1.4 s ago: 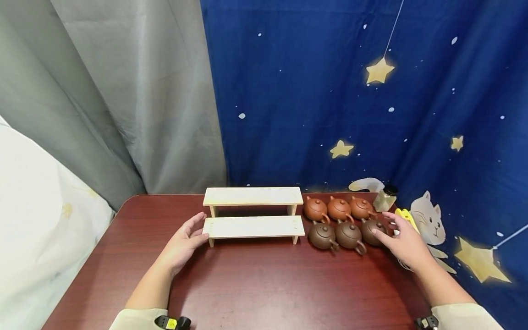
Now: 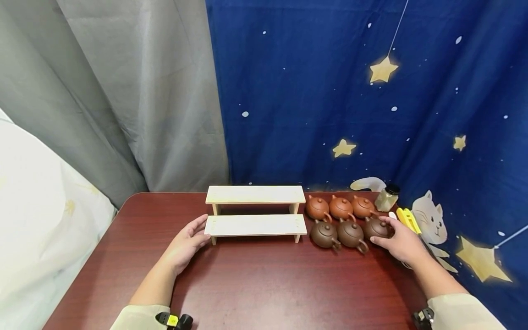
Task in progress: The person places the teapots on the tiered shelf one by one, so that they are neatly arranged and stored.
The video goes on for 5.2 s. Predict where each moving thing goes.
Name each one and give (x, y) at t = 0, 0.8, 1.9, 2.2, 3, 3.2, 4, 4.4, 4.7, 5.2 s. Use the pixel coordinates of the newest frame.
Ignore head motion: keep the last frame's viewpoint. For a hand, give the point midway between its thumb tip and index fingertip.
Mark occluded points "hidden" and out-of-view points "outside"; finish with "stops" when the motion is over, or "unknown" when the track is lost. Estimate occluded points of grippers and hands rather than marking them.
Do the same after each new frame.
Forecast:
dark brown clay teapot: (376, 230) (336, 206) (243, 184) (232, 185) (227, 187) stops
right hand: (372, 229) (329, 203) (236, 183) (224, 182) (229, 181) (245, 186) (323, 213) (344, 215) (348, 220) (344, 229)

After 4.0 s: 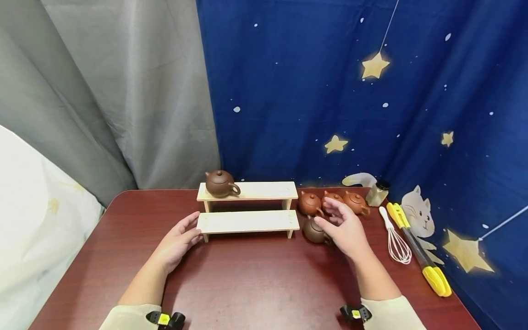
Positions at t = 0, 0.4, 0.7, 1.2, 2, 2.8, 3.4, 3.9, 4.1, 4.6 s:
dark brown clay teapot: (342, 230) (342, 230) (342, 230) (342, 228) (342, 221) (279, 200) (255, 183) stops
right hand: (316, 209) (336, 211) (340, 216) (336, 225) (336, 218) (270, 198) (247, 181) (244, 180) (245, 179) (256, 180)

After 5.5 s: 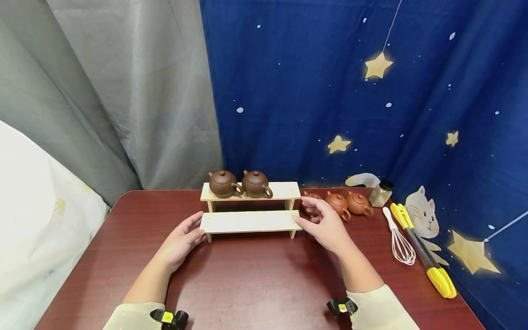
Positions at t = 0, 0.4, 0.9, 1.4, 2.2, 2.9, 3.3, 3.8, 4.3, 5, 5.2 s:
dark brown clay teapot: (317, 232) (317, 232) (317, 232) (318, 229) (318, 229) (308, 203) (291, 185) (284, 184) stops
right hand: (294, 209) (312, 215) (319, 220) (316, 226) (315, 228) (304, 200) (287, 183) (279, 181) (293, 186) (351, 204) (359, 198)

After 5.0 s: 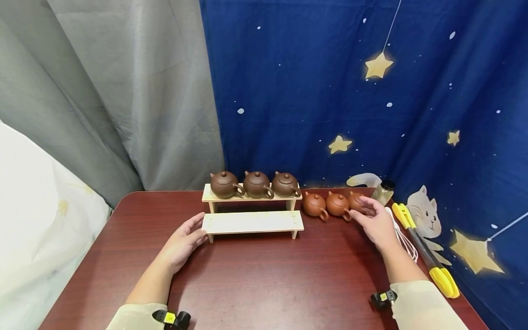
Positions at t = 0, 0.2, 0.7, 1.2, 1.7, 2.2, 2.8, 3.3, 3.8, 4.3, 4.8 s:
red-orange clay teapot: (358, 204) (358, 204) (359, 202) (360, 200) (339, 206) (289, 221) (237, 224) (224, 217) stops
right hand: (352, 204) (360, 198) (355, 199) (356, 198) (335, 202) (282, 220) (229, 222) (216, 215) (232, 214) (288, 218) (325, 210)

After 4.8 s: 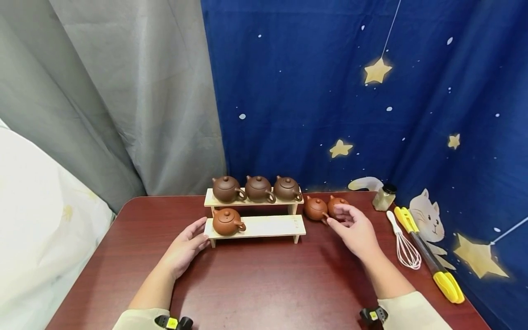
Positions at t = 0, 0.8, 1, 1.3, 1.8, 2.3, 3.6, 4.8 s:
red-orange clay teapot: (337, 207) (337, 207) (339, 208) (339, 208) (343, 207) (337, 215) (268, 227) (257, 219)
right hand: (326, 214) (339, 200) (336, 202) (334, 204) (339, 203) (333, 211) (261, 225) (252, 216)

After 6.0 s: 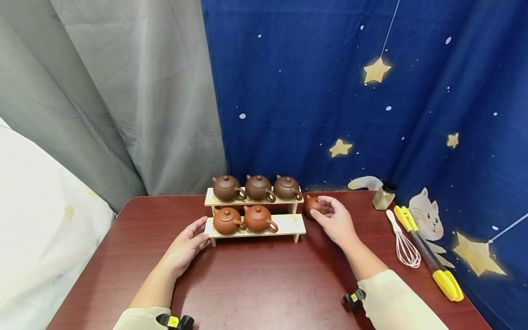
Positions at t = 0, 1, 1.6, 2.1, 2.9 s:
red-orange clay teapot: (314, 208) (316, 207) (319, 208) (322, 218) (294, 220)
right hand: (311, 205) (310, 203) (313, 204) (316, 214) (287, 217)

